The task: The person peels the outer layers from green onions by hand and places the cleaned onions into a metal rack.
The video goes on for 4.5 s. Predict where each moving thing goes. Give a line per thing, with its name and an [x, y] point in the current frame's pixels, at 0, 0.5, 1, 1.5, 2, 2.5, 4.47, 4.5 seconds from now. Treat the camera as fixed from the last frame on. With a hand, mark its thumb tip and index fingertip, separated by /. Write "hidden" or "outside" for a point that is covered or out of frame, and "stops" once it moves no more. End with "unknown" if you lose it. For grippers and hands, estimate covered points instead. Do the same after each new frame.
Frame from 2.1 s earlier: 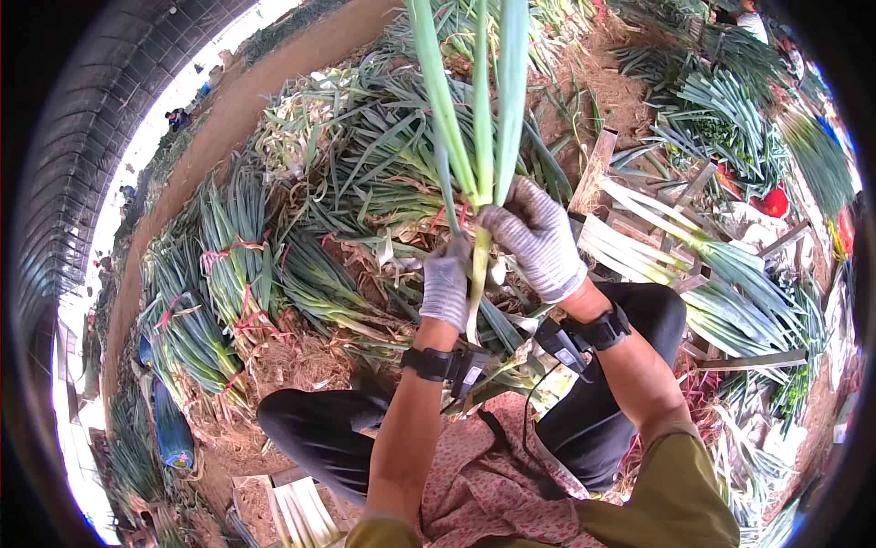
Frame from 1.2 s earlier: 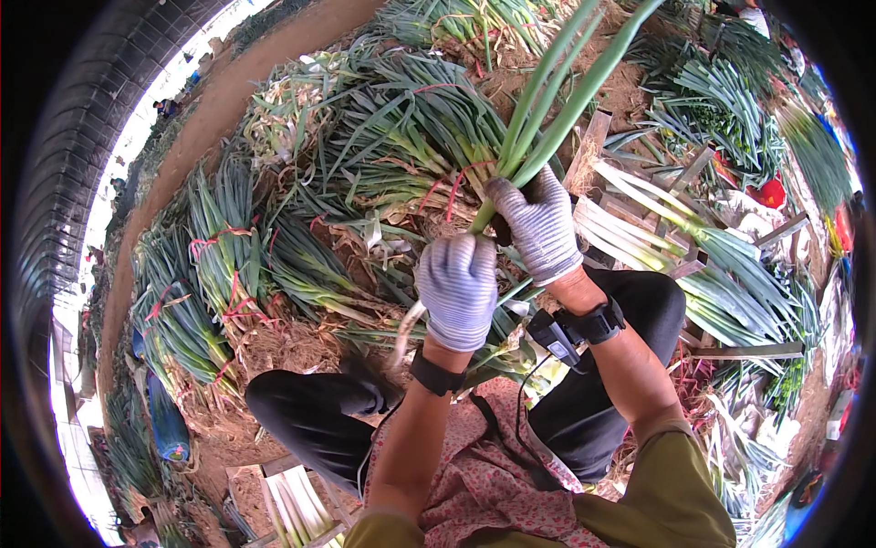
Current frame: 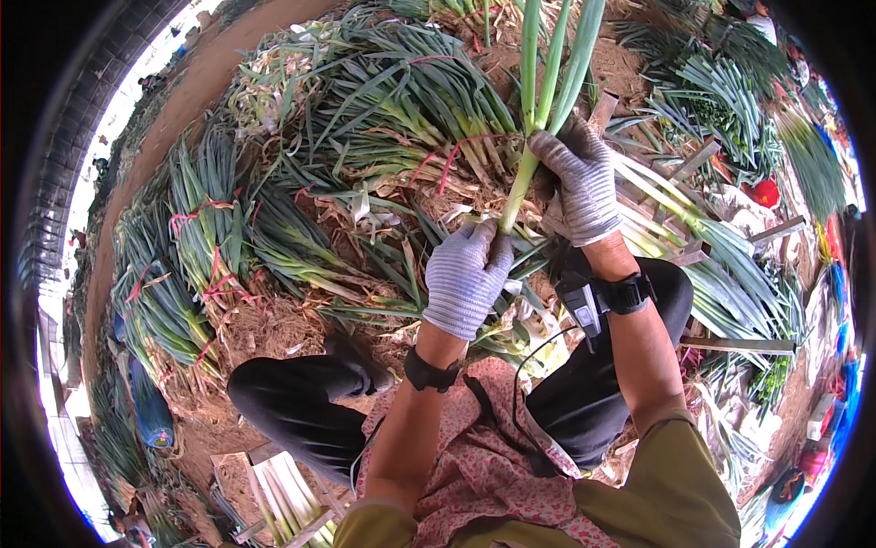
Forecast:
slender green onion with curved stem: [527, 167] [520, 169] [535, 154] [545, 149] [615, 144] [598, 147] [596, 159] [601, 159]
left hand: [506, 239]/[499, 233] [484, 247]/[481, 230] [462, 238]/[455, 222] [440, 254]/[437, 249] [412, 315]/[394, 315] [508, 272]/[503, 265] [437, 228]/[451, 236] [424, 234]/[437, 242]
right hand: [539, 135]/[538, 130] [530, 140]/[528, 125] [555, 126]/[553, 128] [572, 115]/[566, 115] [677, 104]/[673, 105] [643, 96]/[637, 100] [655, 117]/[631, 107] [662, 116]/[638, 106]

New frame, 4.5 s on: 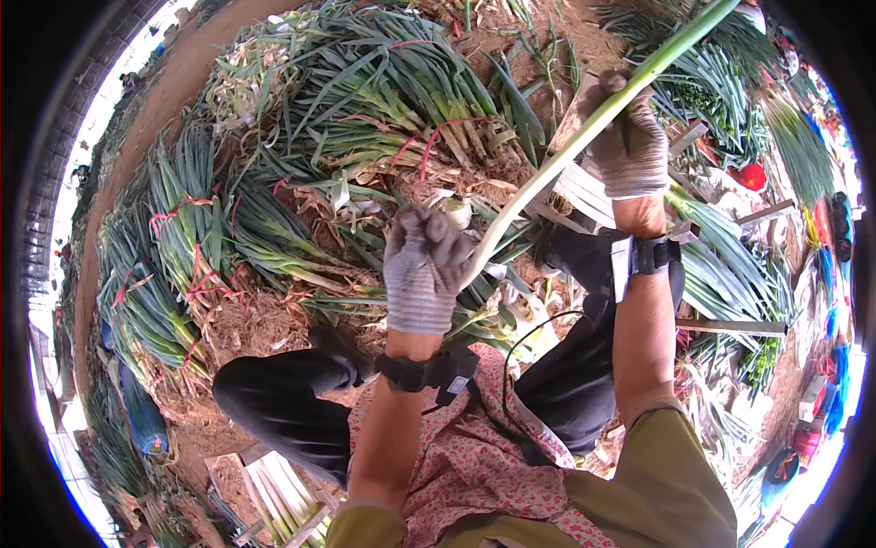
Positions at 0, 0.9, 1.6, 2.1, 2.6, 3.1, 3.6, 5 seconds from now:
slender green onion with curved stem: [589, 132] [467, 156] [251, 244] [250, 237] [243, 242] [250, 273] [242, 274] [319, 166]
left hand: [406, 212]/[420, 219] [484, 224]/[483, 217] [239, 217]/[247, 219] [279, 224]/[270, 224] [266, 230]/[261, 232] [237, 249]/[236, 244] [216, 253]/[228, 237] [371, 229]/[367, 213]
right hand: [651, 90]/[627, 81] [482, 109]/[468, 111] [432, 316]/[426, 288] [392, 311]/[405, 274] [434, 284]/[444, 278] [423, 317]/[430, 286] [474, 300]/[480, 296] [526, 301]/[542, 249]

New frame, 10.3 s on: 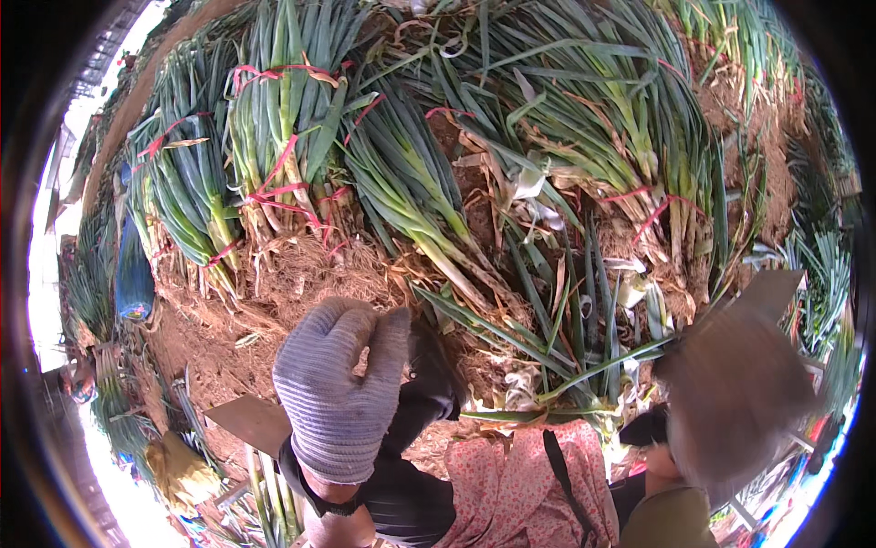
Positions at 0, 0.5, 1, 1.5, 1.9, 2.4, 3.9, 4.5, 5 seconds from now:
thick green onion with broad leaves: [435, 199] [407, 205] [462, 187] [529, 233] [624, 184] [557, 232] [512, 277] [505, 318] [462, 361]
left hand: [357, 334]/[341, 347] [385, 373]/[367, 378] [473, 361]/[445, 368] [541, 287]/[509, 262] [562, 303]/[569, 297] [645, 344]/[604, 258] [613, 342]/[586, 298] [611, 376]/[581, 335] [538, 496]/[570, 338]
right hand: [684, 383]/[683, 362] [441, 259]/[455, 252] [509, 263]/[522, 250] [570, 404]/[573, 383] [589, 393]/[605, 373] [584, 408]/[609, 388] [565, 395]/[576, 364] [588, 361]/[578, 348] [555, 376]/[562, 369]

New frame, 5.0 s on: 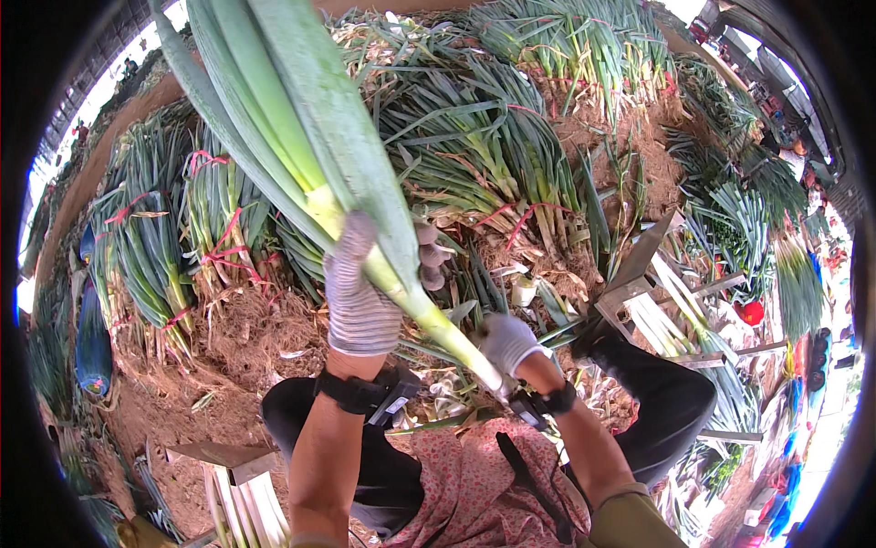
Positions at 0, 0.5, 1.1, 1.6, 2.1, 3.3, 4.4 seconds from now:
thick green onion with broad leaves: [363, 253] [372, 274] [401, 296] [378, 278] [370, 231] [299, 212] [268, 217]
left hand: [362, 211]/[400, 204] [272, 221]/[398, 189] [332, 236]/[449, 217] [263, 210]/[406, 168] [350, 159]/[362, 183] [289, 155]/[282, 171] [256, 163]/[250, 179]
right hand: [474, 338]/[483, 337] [467, 318]/[456, 293] [438, 385]/[424, 373] [488, 387]/[480, 371] [459, 355]/[432, 335] [413, 347]/[424, 315] [479, 433]/[480, 426]

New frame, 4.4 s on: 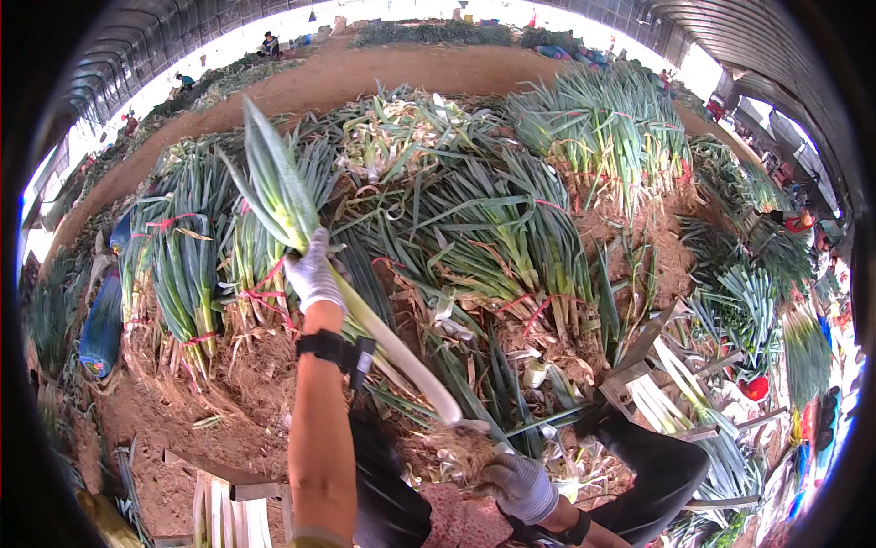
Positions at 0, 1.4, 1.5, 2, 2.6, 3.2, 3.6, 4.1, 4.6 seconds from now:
thick green onion with broad leaves: [328, 274] [373, 264] [404, 282] [437, 285] [425, 300] [421, 292] [389, 282] [381, 287] [395, 291]
left hand: [326, 226]/[317, 238] [388, 243]/[351, 236] [413, 258]/[390, 237] [454, 266]/[401, 243] [430, 271]/[401, 263] [409, 256]/[386, 252] [391, 248]/[366, 243] [385, 260]/[380, 256] [403, 264]/[400, 261]
right hand: [485, 481]/[486, 475] [538, 405]/[545, 389] [513, 398]/[522, 382] [522, 396]/[537, 379] [513, 387]/[517, 384] [520, 406]/[528, 403] [520, 460]/[527, 448] [512, 412]/[515, 405] [514, 382]/[519, 381]

